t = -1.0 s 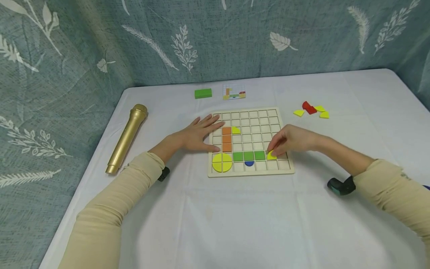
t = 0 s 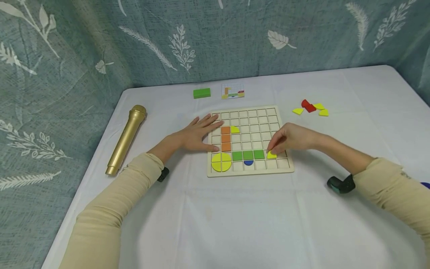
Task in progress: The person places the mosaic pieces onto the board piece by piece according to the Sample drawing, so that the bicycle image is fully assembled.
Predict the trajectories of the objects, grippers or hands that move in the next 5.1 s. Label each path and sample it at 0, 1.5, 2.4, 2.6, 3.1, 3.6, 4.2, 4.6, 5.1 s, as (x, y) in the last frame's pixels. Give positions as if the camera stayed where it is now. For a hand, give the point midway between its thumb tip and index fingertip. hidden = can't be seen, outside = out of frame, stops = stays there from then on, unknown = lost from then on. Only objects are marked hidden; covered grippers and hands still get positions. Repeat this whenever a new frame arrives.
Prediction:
right hand: (260, 152) (257, 153) (255, 146) (259, 140) (283, 120) (294, 106) (285, 104) (281, 109) (279, 110)

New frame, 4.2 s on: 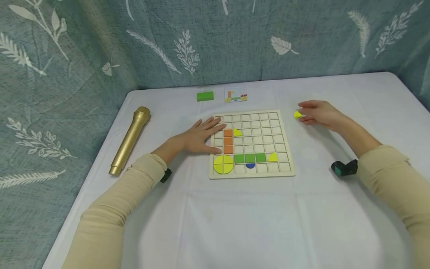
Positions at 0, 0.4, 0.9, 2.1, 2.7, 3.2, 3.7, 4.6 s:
yellow quarter-circle tile: (298, 114) (296, 114) (294, 115) (288, 134) (280, 158) (276, 166) stops
right hand: (287, 108) (283, 113) (281, 114) (277, 133) (271, 157) (266, 165) (265, 160) (277, 145)

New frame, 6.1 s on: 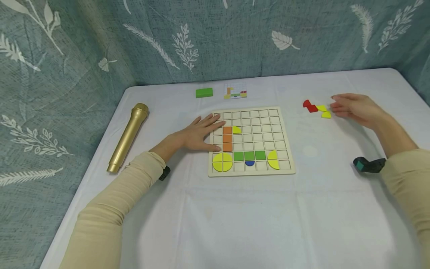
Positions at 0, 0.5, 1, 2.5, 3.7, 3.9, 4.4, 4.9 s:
yellow quarter-circle tile: (327, 115) (325, 116) (320, 119) (301, 132) (283, 154) stops
right hand: (321, 98) (316, 101) (308, 113) (289, 131) (271, 153) (271, 152) (271, 143) (294, 121)

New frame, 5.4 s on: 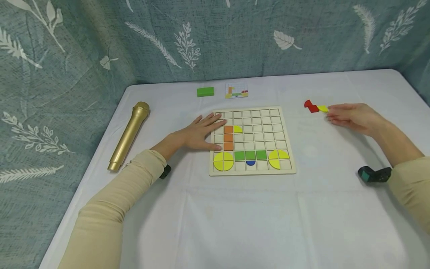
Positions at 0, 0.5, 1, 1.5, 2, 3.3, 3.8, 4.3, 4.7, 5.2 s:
yellow quarter-circle tile: (323, 108) (323, 108) (323, 109) (323, 107) (325, 104) (292, 148) (287, 161) stops
right hand: (314, 109) (321, 103) (313, 104) (310, 106) (313, 105) (281, 143) (275, 157) (276, 160) (276, 157) (278, 152)

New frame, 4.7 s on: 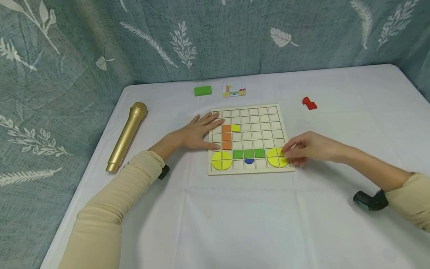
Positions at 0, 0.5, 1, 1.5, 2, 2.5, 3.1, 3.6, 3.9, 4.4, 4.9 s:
red quarter-circle tile: (306, 101) (306, 101) (306, 101) (306, 101) (306, 101) (306, 101) (307, 99) (307, 97) (302, 100) (291, 114) (278, 133)
right hand: (274, 155) (276, 150) (276, 150) (288, 133) (306, 108) (305, 95) (291, 97) (291, 98) (289, 98) (279, 113) (266, 130)

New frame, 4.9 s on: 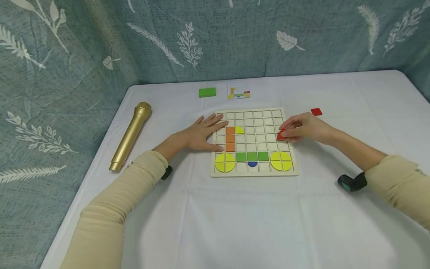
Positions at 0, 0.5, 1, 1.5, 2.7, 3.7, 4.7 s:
red quarter-circle tile: (282, 136) (273, 146) stops
right hand: (271, 133) (263, 143) (264, 140) (259, 136) (291, 95) (301, 108) (298, 114)

